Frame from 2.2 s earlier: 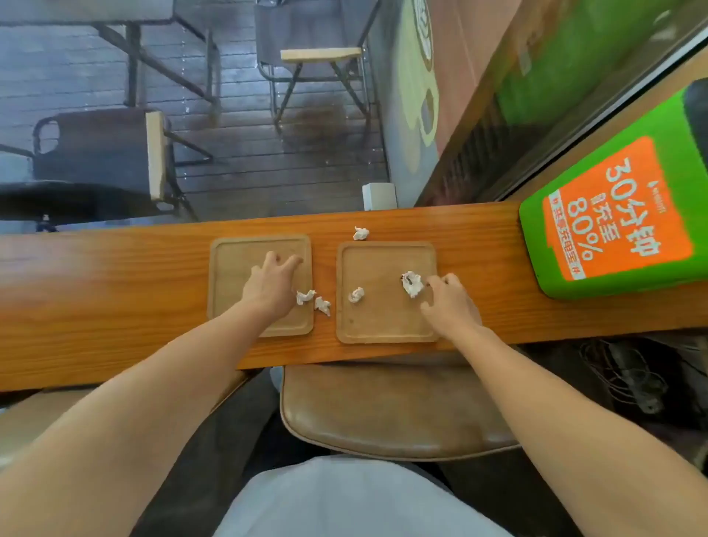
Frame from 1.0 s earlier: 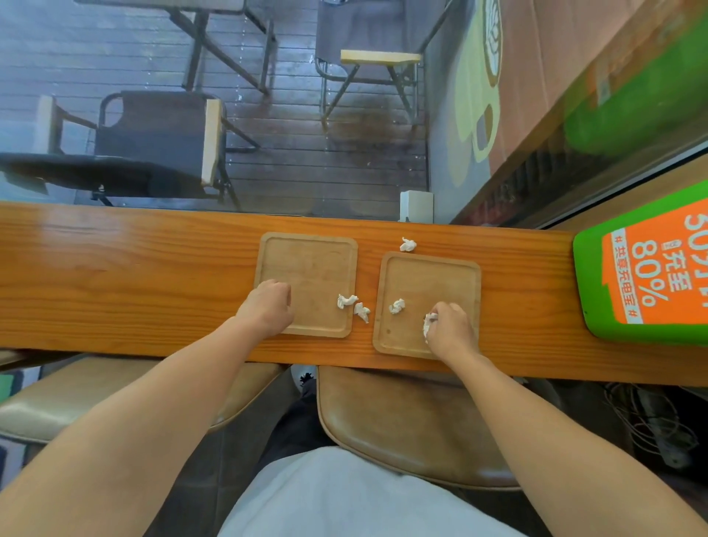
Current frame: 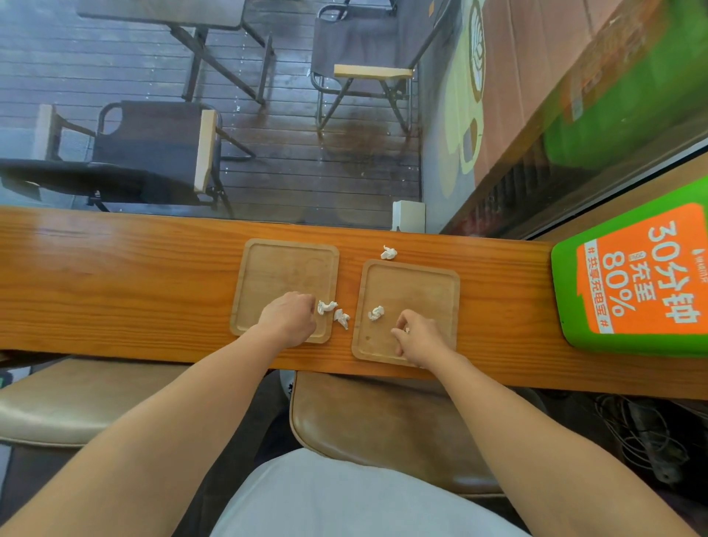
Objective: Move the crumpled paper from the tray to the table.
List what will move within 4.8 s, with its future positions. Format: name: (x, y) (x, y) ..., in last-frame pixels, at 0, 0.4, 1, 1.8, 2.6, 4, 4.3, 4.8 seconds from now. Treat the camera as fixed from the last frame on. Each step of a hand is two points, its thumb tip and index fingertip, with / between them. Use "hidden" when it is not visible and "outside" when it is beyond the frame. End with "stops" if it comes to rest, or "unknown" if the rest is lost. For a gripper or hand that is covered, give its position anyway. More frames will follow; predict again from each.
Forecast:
crumpled white paper: (342, 318) (342, 318) (342, 318) (342, 318) (346, 321) hidden hidden (328, 321)
left hand: (306, 310)/(309, 316) (326, 304)/(317, 300) (331, 311)/(325, 311) (322, 308)/(310, 327) (327, 329)/(334, 320) (335, 318)/(340, 303) (345, 310)/(343, 311) (325, 310)/(322, 317)
right hand: (394, 328)/(397, 334) (378, 310)/(376, 303) (371, 324)/(374, 329) (394, 335)/(390, 345) (409, 327)/(397, 332) (382, 245)/(392, 241) (378, 249)/(386, 248) (394, 265)/(395, 267)

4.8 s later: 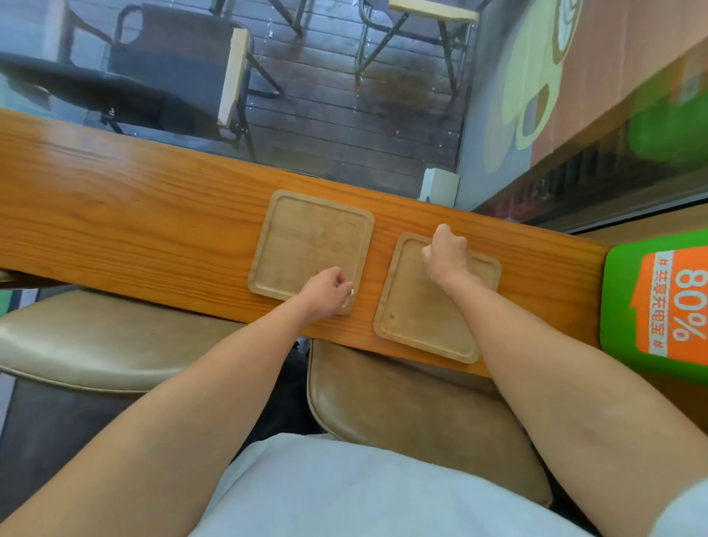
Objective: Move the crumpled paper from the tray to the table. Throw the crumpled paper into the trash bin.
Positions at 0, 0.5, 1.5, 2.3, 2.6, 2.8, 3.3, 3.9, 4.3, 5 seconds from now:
left hand: (352, 281)/(347, 288) (297, 295)/(302, 304) outside outside (635, 520)/(616, 512) (587, 497)/(568, 489) (529, 434)/(527, 435) (504, 400)/(496, 397) (506, 403)/(497, 400) (529, 525)/(517, 509)
right hand: (434, 243)/(435, 246) (412, 308)/(411, 316) outside outside outside outside (535, 450)/(533, 451) (520, 428)/(514, 426) (531, 442)/(522, 439) outside

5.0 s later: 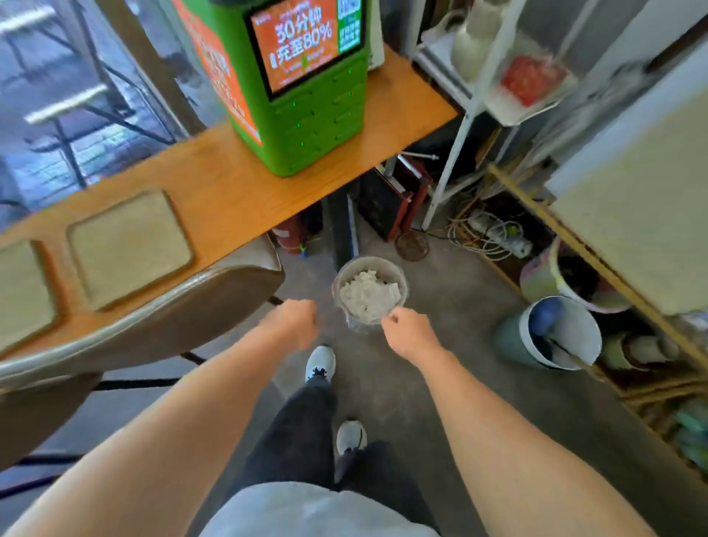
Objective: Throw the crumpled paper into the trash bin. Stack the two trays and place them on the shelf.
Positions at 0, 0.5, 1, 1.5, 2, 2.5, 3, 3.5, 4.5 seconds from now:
square wooden tray: (129, 248) (129, 248) (129, 248) (129, 248) (132, 244) (120, 261) outside outside outside
left hand: (314, 320)/(310, 321) (185, 329)/(185, 334) outside outside/(1, 298) (88, 260)/(68, 273) (43, 261)/(67, 287) outside outside outside
right hand: (389, 317)/(391, 333) (274, 319)/(286, 329) (129, 283)/(150, 292) (116, 245)/(130, 247) (159, 235)/(189, 227) (139, 228)/(165, 250) outside/(35, 280) outside/(10, 278) outside/(49, 281)

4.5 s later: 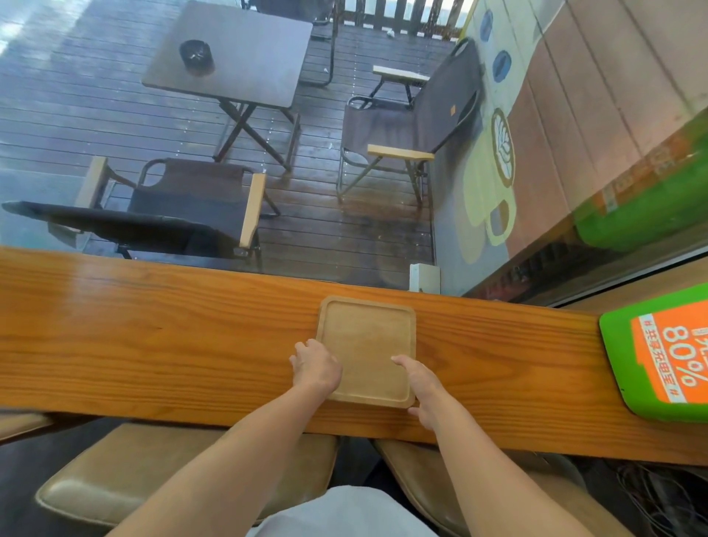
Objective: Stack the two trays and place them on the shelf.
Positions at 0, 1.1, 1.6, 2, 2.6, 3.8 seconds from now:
square wooden tray: (366, 350) (367, 352) (430, 367) (473, 379) (531, 416) outside
left hand: (325, 353)/(313, 349) (329, 340)/(315, 362) (401, 338)/(377, 365) (445, 350)/(422, 380) (501, 367)/(468, 389) outside
right hand: (391, 355)/(409, 361) (405, 364)/(408, 369) (466, 363)/(465, 378) (517, 370)/(506, 397) (597, 433)/(565, 446) outside

